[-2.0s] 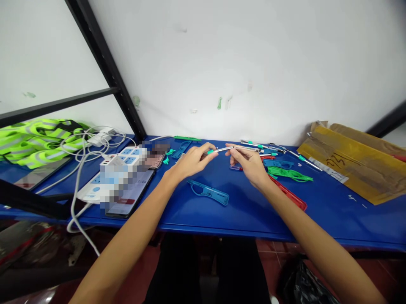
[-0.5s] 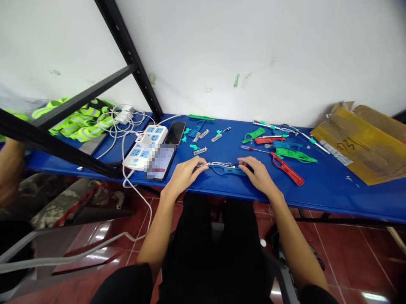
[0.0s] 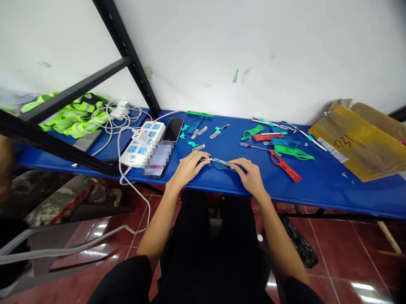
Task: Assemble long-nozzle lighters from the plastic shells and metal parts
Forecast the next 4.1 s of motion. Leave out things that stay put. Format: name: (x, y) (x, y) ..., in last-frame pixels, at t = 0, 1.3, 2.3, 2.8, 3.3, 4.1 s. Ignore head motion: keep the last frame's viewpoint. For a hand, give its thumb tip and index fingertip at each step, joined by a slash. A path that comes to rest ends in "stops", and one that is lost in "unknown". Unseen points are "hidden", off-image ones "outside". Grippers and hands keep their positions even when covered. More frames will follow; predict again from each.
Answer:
metal nozzle tube with teal collar and wires: (206, 159) (193, 159) (191, 164) (190, 165) (190, 167) (190, 164)
left hand: (210, 161)/(210, 160) (207, 160)/(210, 160) (209, 164)/(209, 165) (214, 170)/(216, 165) (215, 170)/(218, 164) (218, 166)/(215, 165)
right hand: (232, 164)/(227, 164) (229, 167)/(224, 164) (228, 169)/(224, 168) (228, 170)/(225, 169) (227, 169)/(225, 171) (228, 173)/(223, 172)

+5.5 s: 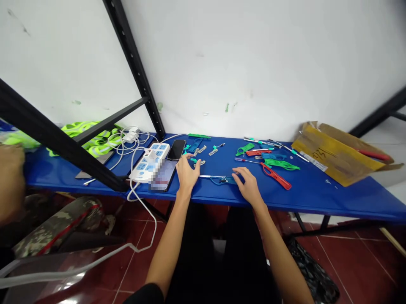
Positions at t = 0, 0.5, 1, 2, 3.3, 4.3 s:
teal plastic trigger: (193, 160) (195, 162) (195, 161) (217, 172) (220, 179) (221, 178)
left hand: (197, 160)/(192, 156) (195, 159)/(197, 156) (195, 162)/(199, 160) (219, 174)/(220, 172) (217, 177)/(220, 177) (220, 177)/(218, 178)
right hand: (234, 175)/(231, 171) (228, 170)/(224, 168) (229, 162)/(225, 163) (218, 174)/(215, 173) (225, 186)/(224, 182) (225, 185)/(224, 181)

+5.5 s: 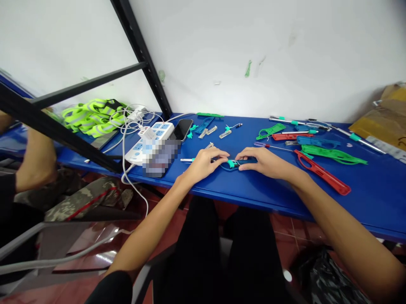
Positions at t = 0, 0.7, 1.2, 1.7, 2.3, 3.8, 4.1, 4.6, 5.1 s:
small clear fuel tank: (210, 146) (210, 146) (210, 146) (210, 146) (210, 146) (222, 128) (234, 107) (228, 112) (222, 105)
left hand: (228, 159)/(230, 159) (228, 158)/(228, 158) (228, 159)/(227, 161) (216, 166)/(218, 158) (214, 164)/(216, 165) (223, 128)/(223, 128) (236, 108)/(236, 106) (230, 114)/(230, 113) (224, 111)/(228, 101)
right hand: (237, 168)/(234, 163) (236, 169)/(233, 163) (236, 168)/(233, 163) (237, 165)/(226, 163) (234, 168)/(224, 167) (243, 145)/(240, 147) (297, 128)/(296, 129) (344, 148)/(351, 149) unknown

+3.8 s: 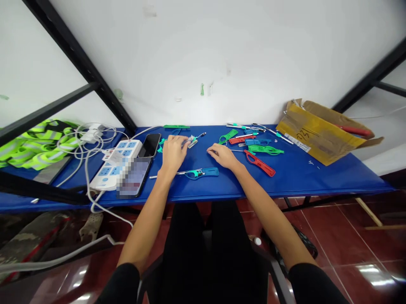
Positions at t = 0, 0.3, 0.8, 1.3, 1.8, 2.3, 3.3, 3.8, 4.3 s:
small clear fuel tank: (187, 141) (194, 124) (190, 128) (184, 123) (189, 130) (197, 136) (200, 137) stops
left hand: (188, 141)/(188, 140) (196, 124)/(196, 122) (191, 130)/(191, 128) (186, 128)/(188, 119) (193, 131)/(194, 128) (199, 137)/(201, 135) (201, 139)/(204, 135) stops
right hand: (208, 151)/(205, 153) (244, 133)/(244, 133) (275, 142)/(279, 142) unknown

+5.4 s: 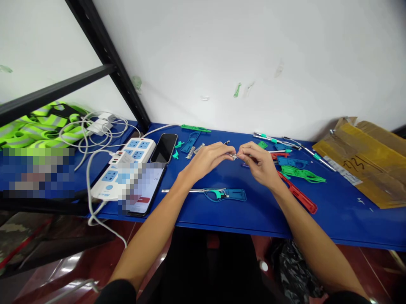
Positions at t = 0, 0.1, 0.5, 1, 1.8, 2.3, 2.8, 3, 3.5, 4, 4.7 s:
small clear fuel tank: (232, 155) (231, 155) (231, 153) (232, 150) (236, 151) (237, 152) (237, 154) (239, 156) (243, 163) (230, 193) (233, 193)
left hand: (231, 156)/(237, 156) (231, 156)/(237, 156) (232, 155)/(237, 155) (234, 153)/(237, 148) (244, 153)/(241, 149) (245, 152)/(241, 152) (245, 157)/(242, 155) (248, 161)/(244, 157) (248, 169)/(247, 152) (224, 185)/(223, 186) (222, 189)/(224, 191)
right hand: (239, 154)/(237, 161) (239, 154)/(236, 160) (239, 154)/(235, 157) (246, 147)/(241, 143) (235, 156)/(228, 154) (236, 156)/(230, 151) (238, 160)/(228, 155) (240, 162)/(231, 157) (244, 170)/(235, 162) (235, 196)/(230, 194) (236, 195)/(230, 191)

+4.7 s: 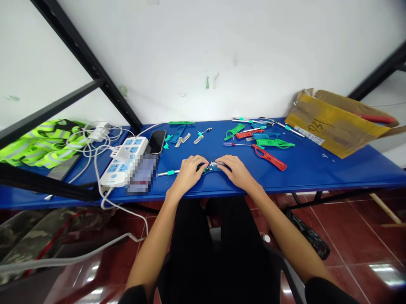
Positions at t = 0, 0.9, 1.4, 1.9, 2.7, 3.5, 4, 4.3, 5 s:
left hand: (207, 163)/(210, 165) (208, 164)/(210, 166) (207, 164)/(209, 166) (206, 164)/(209, 167) (206, 176)/(204, 166) stops

